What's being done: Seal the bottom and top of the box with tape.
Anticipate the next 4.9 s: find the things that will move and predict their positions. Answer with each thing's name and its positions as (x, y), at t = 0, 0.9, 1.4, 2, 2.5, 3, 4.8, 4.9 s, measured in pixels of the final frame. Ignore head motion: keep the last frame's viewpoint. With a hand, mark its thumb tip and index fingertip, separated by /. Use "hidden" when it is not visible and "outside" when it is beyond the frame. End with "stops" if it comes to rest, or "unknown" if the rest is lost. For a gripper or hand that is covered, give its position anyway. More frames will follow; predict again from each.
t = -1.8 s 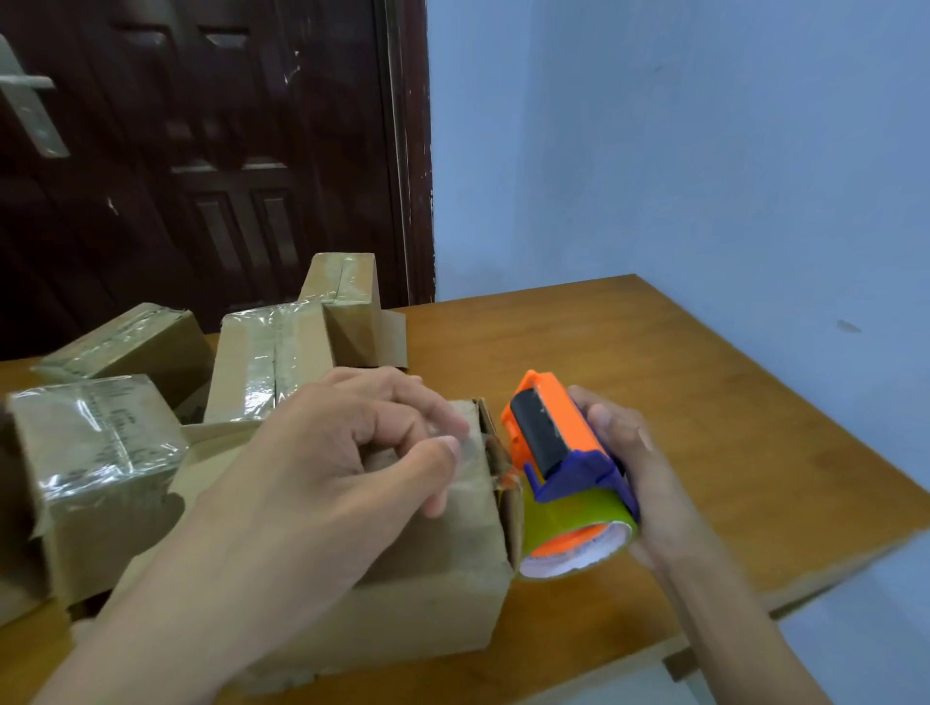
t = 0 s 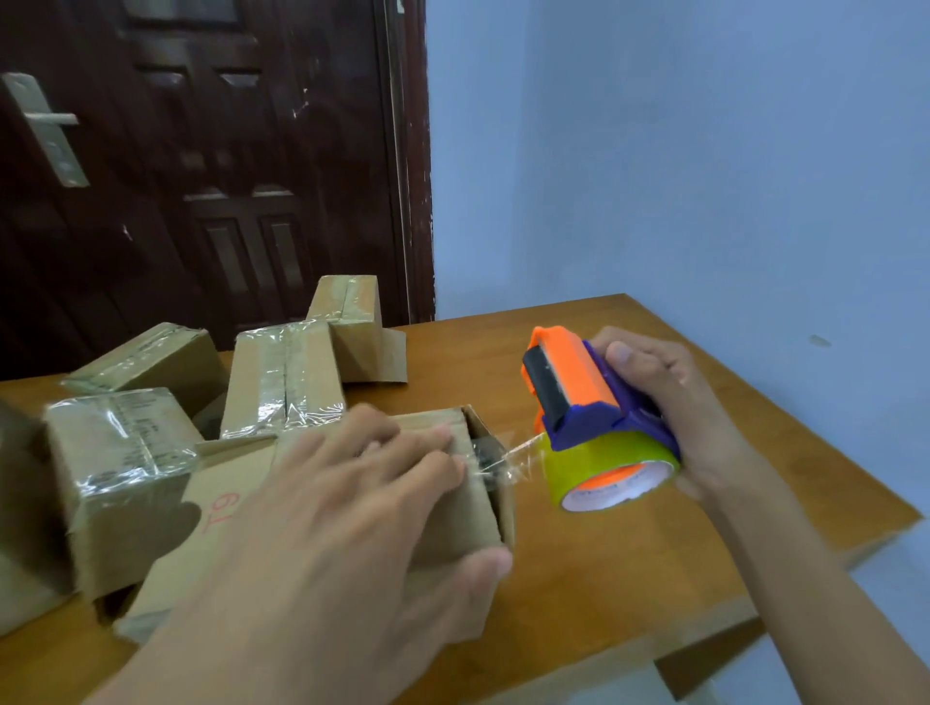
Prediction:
orange and blue tape dispenser: (596, 422) (598, 390) (589, 438) (554, 510) (559, 493) (111, 561) (509, 473) (524, 485)
cardboard box with yellow sticker: (341, 531) (349, 553) (350, 554) (350, 559) (318, 680) outside (210, 640) (219, 635)
left hand: (520, 544)/(472, 478) (520, 454)/(491, 441) (505, 461)/(487, 443) (558, 523)/(519, 443) (500, 636)/(442, 318) outside/(64, 533) (64, 675)/(143, 553) (69, 680)/(146, 559)
right hand: (606, 333)/(585, 381) (602, 306)/(598, 352) (586, 363)/(596, 410) (562, 440)/(531, 468) (579, 454)/(510, 411) (128, 551)/(34, 440) (544, 517)/(473, 447) (542, 518)/(499, 444)

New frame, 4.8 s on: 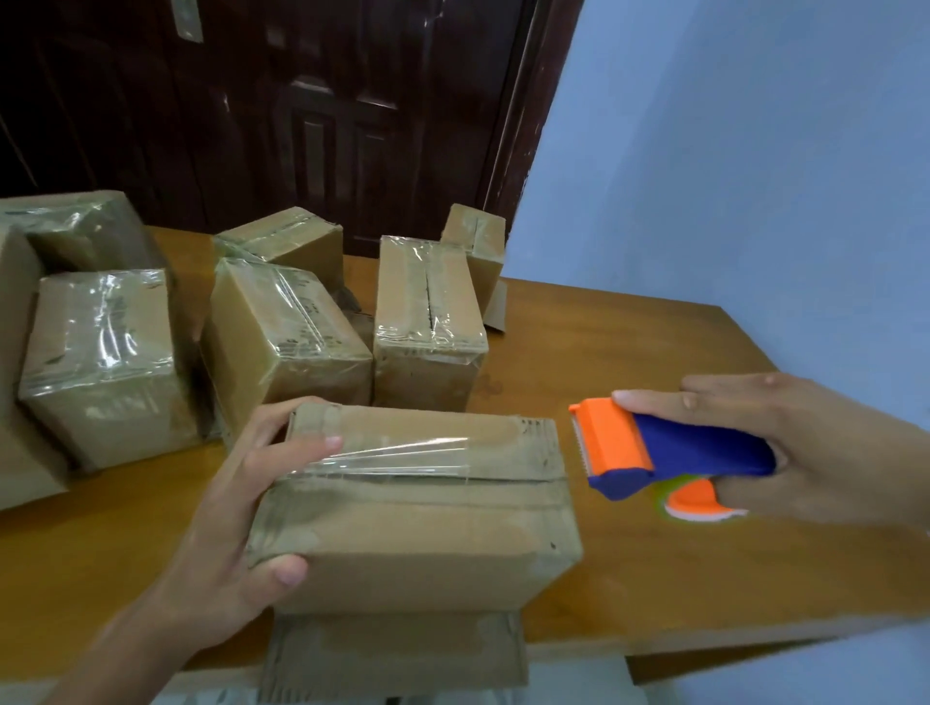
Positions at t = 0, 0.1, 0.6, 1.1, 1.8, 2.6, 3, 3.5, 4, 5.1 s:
orange and blue tape dispenser: (671, 455) (668, 468) (651, 494) (669, 522) (729, 558) (641, 472) (641, 481) (697, 534) stops
cardboard box with yellow sticker: (414, 523) (419, 521) (422, 534) (432, 554) (479, 551) (469, 558) (466, 578) (412, 565) (420, 562) (428, 541)
left hand: (315, 516)/(344, 428) (316, 521)/(345, 435) (331, 524)/(351, 447) (581, 585)/(588, 406) (596, 588)/(613, 432) (604, 569)/(588, 417) (541, 443)/(540, 357) (451, 488)/(431, 421) (441, 455)/(441, 412) (390, 429)/(391, 344)
right hand: (695, 504)/(640, 420) (685, 504)/(644, 424) (666, 529)/(623, 440) (676, 542)/(616, 439) (718, 572)/(656, 484) (614, 478)/(602, 396) (632, 462)/(650, 418) (554, 457)/(554, 529) (565, 483)/(565, 544) (496, 504)/(477, 444)

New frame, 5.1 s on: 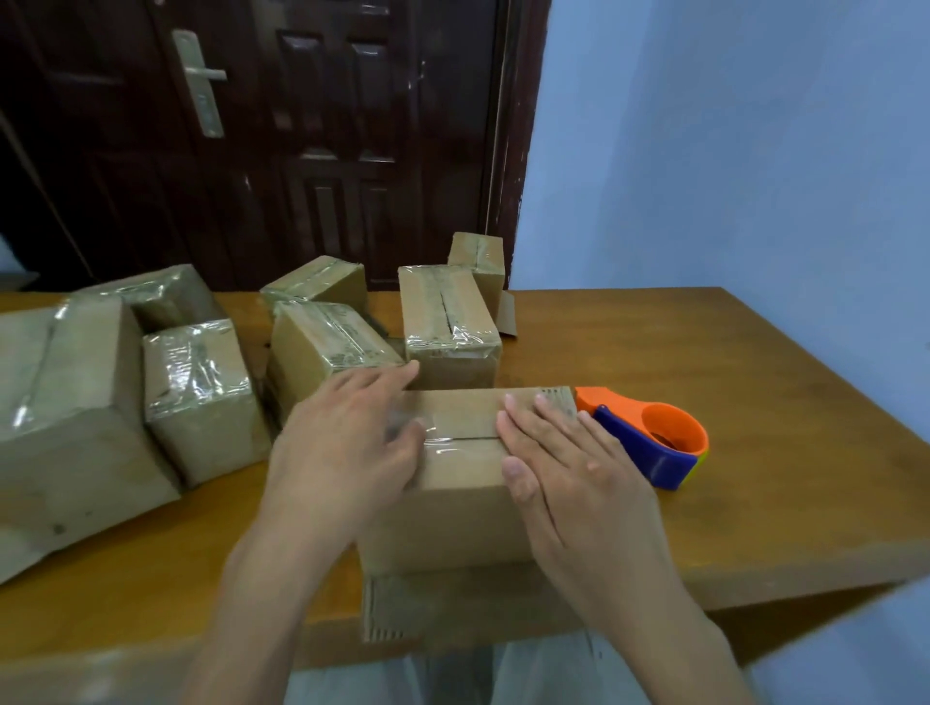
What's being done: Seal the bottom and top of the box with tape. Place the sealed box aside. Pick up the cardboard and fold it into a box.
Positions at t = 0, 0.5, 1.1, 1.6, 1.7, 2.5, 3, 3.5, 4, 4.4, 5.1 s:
orange and blue tape dispenser: (647, 436) (647, 436) (647, 436) (647, 436) (647, 436) (647, 436) (672, 417) (758, 398) (705, 420) (724, 451) (812, 496)
cardboard box with yellow sticker: (465, 487) (479, 496) (477, 501) (499, 494) (515, 496) (532, 468) (578, 441) (570, 452) stops
left hand: (423, 408)/(415, 343) (428, 431)/(418, 369) (394, 415)/(396, 454) (414, 401)/(441, 416) (422, 406)/(450, 418) (543, 523)/(524, 464) (572, 460)/(573, 423) (631, 287)/(642, 274) (585, 331)/(583, 313) (549, 359)/(519, 352) (524, 415)/(500, 402)
right hand: (514, 447)/(495, 413) (483, 421)/(494, 387) (463, 399)/(493, 381) (516, 387)/(555, 434) (541, 388)/(577, 435) (574, 364)/(552, 365) (669, 439)/(680, 431) (797, 450)/(792, 450) (759, 474)/(750, 475) (794, 487)/(804, 500) (909, 505)/(862, 501)

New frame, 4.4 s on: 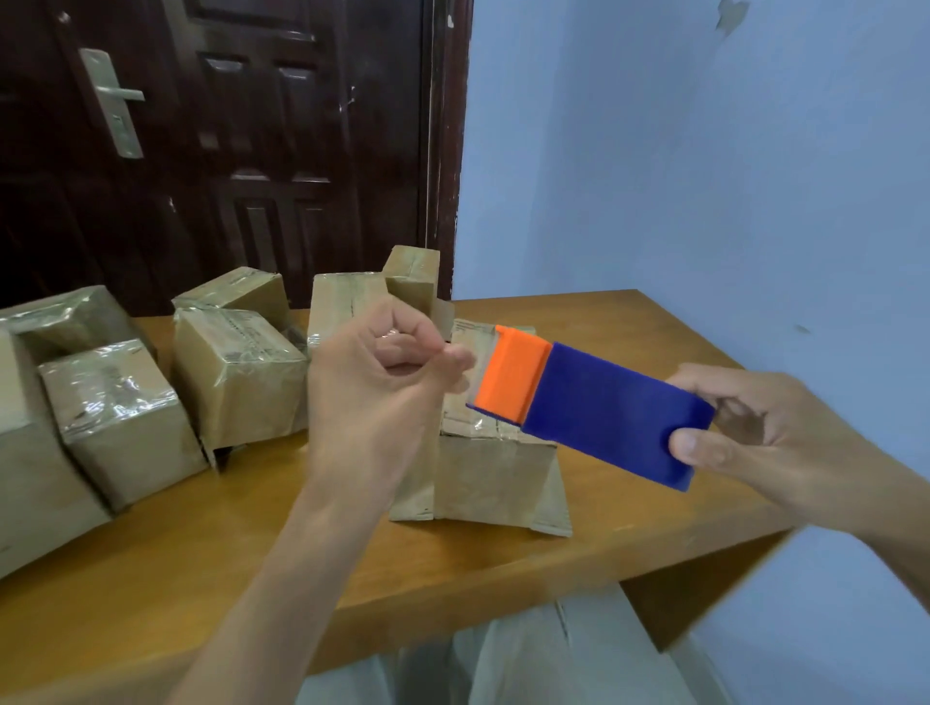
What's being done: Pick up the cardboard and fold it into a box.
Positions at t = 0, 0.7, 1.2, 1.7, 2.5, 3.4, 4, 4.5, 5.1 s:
orange and blue tape dispenser: (591, 404) (678, 446) (650, 444) (618, 453) (630, 455) (655, 456) (647, 433) (606, 422) (624, 424)
cardboard box with yellow sticker: (480, 443) (480, 443) (480, 443) (495, 410) (516, 409) (514, 405) (526, 410) (522, 408) (514, 405)
left hand: (467, 351)/(441, 346) (452, 404)/(430, 394) (440, 409)/(422, 401) (439, 403)/(435, 403) (500, 438)/(500, 407) (509, 412)/(532, 393) (520, 409)/(540, 393) (509, 391)/(539, 383) (479, 406)/(506, 392)
right hand: (659, 435)/(667, 445) (752, 446)/(725, 449) (693, 419)/(714, 456) (648, 437)/(644, 466) (662, 441)/(667, 473) (676, 430)/(683, 471) (619, 414)/(674, 427) (595, 432)/(621, 454) (572, 405)/(519, 394)

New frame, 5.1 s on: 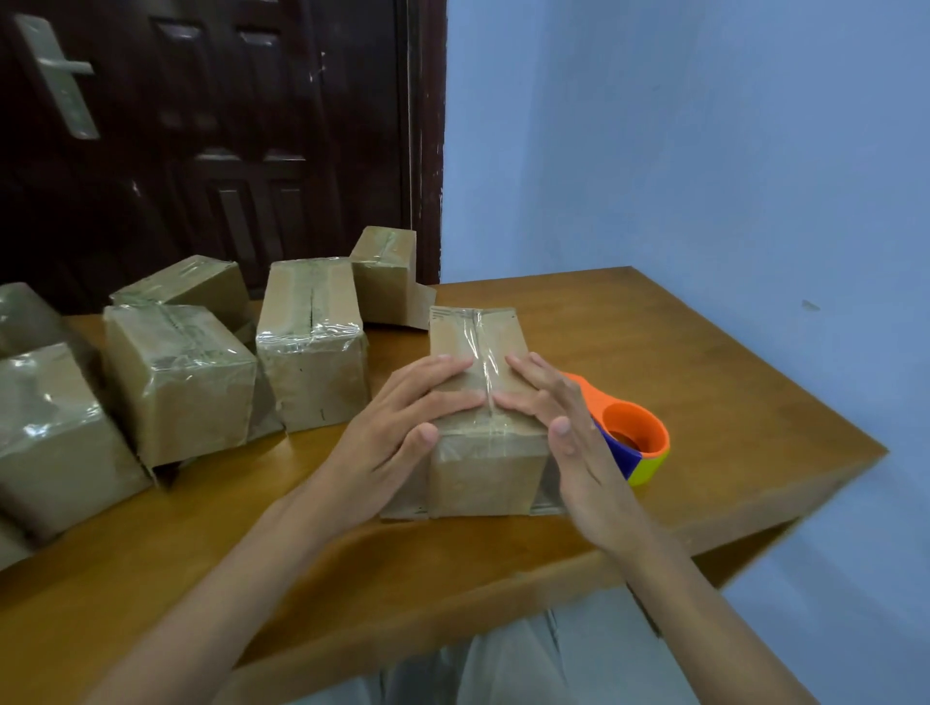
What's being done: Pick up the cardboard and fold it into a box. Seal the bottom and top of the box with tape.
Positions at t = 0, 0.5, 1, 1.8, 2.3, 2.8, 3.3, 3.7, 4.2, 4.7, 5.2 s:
orange and blue tape dispenser: (622, 432) (622, 432) (622, 432) (622, 432) (622, 432) (589, 411) (597, 404) (649, 412) (646, 441) (627, 482) (610, 465)
cardboard box with yellow sticker: (485, 411) (484, 411) (483, 411) (481, 437) (478, 464) (468, 452) (477, 445) (476, 439) (457, 454) stops
left hand: (446, 412)/(482, 391) (467, 434)/(476, 397) (473, 420)/(475, 402) (584, 514)/(572, 458) (399, 461)/(434, 430) (472, 461)/(479, 452) (502, 481)/(479, 461) (485, 447)/(501, 397) (497, 359)/(533, 387) (480, 423)/(508, 411) (415, 435)/(419, 424)
right hand: (555, 407)/(496, 394) (535, 424)/(506, 391) (497, 425)/(499, 398) (608, 386)/(613, 387) (518, 353)/(522, 358) (595, 400)/(603, 379) (584, 416)/(611, 434) (651, 406)/(683, 446) (706, 423)/(708, 464) (684, 442)/(711, 494) (652, 426)/(715, 471)

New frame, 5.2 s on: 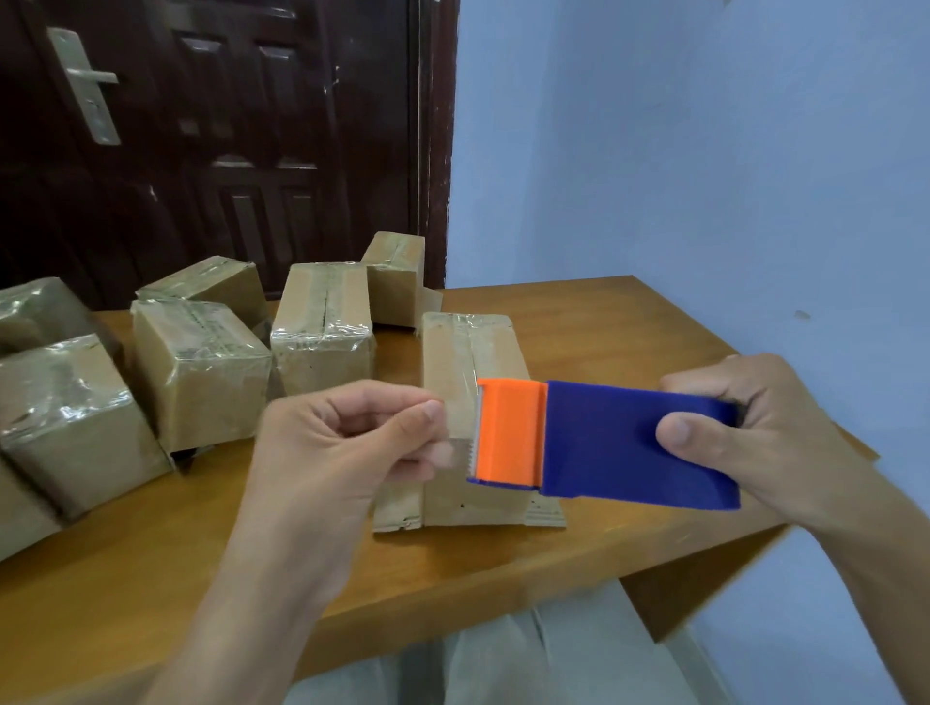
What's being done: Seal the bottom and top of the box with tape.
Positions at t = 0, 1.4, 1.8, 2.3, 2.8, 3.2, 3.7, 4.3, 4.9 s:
orange and blue tape dispenser: (604, 442) (617, 442) (622, 436) (665, 435) (606, 429) (591, 409) (611, 420) stops
cardboard box with yellow sticker: (468, 422) (482, 402) (489, 398) (492, 402) (494, 401) (494, 404) (493, 396) (486, 409) (485, 413)
left hand: (429, 414)/(432, 406) (413, 397)/(429, 431) (506, 433)/(529, 394) (513, 447)/(529, 397) (524, 448)/(538, 394) (510, 411)/(521, 359) (471, 423)/(440, 361) (428, 416)/(446, 368) (451, 443)/(462, 409)
right hand: (643, 410)/(699, 451) (630, 415)/(636, 455) (636, 412)/(633, 448) (673, 418)/(671, 440) (592, 414)/(650, 428) (582, 420)/(608, 436) (549, 421)/(559, 375) (563, 405)/(543, 369) (559, 433)/(532, 391)

